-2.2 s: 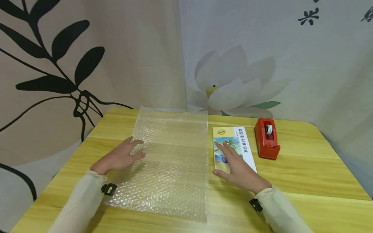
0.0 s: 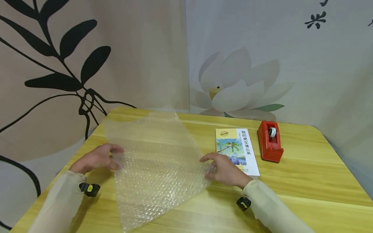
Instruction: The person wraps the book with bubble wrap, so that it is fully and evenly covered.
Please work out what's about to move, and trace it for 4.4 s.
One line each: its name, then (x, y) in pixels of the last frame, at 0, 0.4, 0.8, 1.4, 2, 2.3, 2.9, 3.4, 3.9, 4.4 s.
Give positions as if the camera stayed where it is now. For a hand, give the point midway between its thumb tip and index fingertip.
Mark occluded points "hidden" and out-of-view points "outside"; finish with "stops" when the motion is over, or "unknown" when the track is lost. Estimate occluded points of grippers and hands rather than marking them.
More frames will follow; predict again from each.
clear bubble wrap sheet: (159, 163) (157, 163) (157, 164) (157, 164) (151, 150) stops
left hand: (119, 160) (119, 162) (117, 160) (124, 156) (159, 145) (171, 141) (188, 139) (201, 137) (215, 139) (218, 140)
right hand: (199, 169) (202, 165) (203, 166) (206, 170) (215, 161) (224, 155) (239, 154) (240, 156) stops

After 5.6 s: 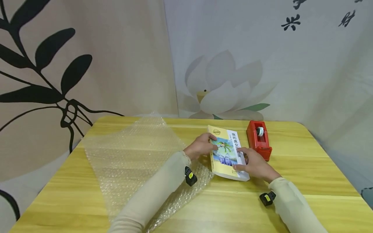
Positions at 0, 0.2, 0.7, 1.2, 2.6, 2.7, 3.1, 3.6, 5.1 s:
paperback book with palm tree cover: (227, 153) (228, 152) (224, 150) (218, 148) (173, 153) (171, 153) (165, 153) (155, 152) (141, 150)
left hand: (214, 144) (212, 142) (210, 139) (201, 138) (156, 147) (153, 147) (148, 151) (138, 153) (126, 149)
right hand: (231, 159) (231, 157) (229, 152) (223, 150) (182, 156) (180, 157) (174, 158) (164, 160) (147, 160)

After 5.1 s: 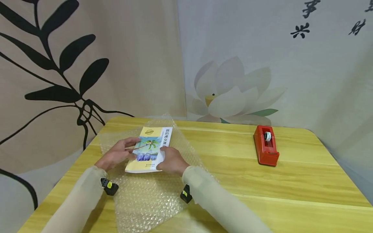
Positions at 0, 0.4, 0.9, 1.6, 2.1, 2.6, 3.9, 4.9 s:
clear bubble wrap sheet: (153, 181) (153, 181) (153, 181) (153, 181) (153, 181) (153, 181) (151, 165) (152, 158)
left hand: (136, 148) (136, 149) (139, 153) (140, 153) (138, 158) (131, 172) (128, 174) (131, 163)
right hand: (156, 159) (156, 160) (157, 163) (159, 161) (156, 163) (154, 163) (156, 174) (170, 163)

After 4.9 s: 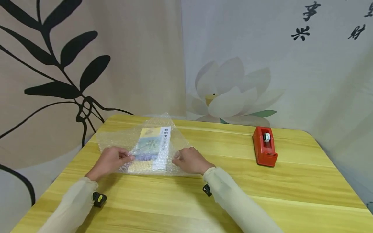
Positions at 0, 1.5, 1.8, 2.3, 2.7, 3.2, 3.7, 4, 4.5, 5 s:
clear bubble wrap sheet: (152, 155) (151, 155) (151, 155) (150, 155) (150, 154) (150, 154) (150, 153) (149, 151) (151, 148) (151, 148)
left hand: (129, 161) (128, 160) (129, 161) (129, 161) (129, 161) (130, 161) (130, 147) (136, 130) (144, 121) (145, 119)
right hand: (169, 162) (170, 154) (162, 155) (155, 158) (152, 162) stops

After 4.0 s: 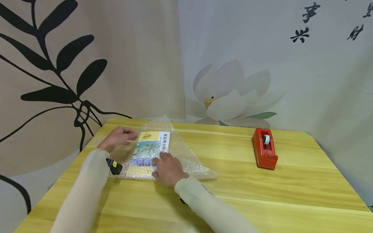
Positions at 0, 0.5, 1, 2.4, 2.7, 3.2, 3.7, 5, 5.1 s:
left hand: (135, 134) (143, 125) (143, 123) (146, 141) (143, 141) (145, 142) (138, 142) (106, 144) (106, 142)

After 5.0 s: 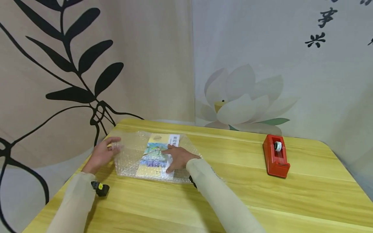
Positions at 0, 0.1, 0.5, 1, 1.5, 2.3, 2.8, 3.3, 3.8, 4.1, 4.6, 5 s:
clear bubble wrap sheet: (153, 157) (152, 158) (153, 158) (160, 159) (163, 165) (165, 162) (171, 162) stops
left hand: (118, 143) (118, 141) (130, 137) (156, 144) (165, 152) (160, 156) stops
right hand: (160, 162) (160, 162) (160, 162) (160, 162) (161, 163) (168, 165) (190, 161) (209, 170) (209, 173) (208, 170) (196, 176) (185, 171)

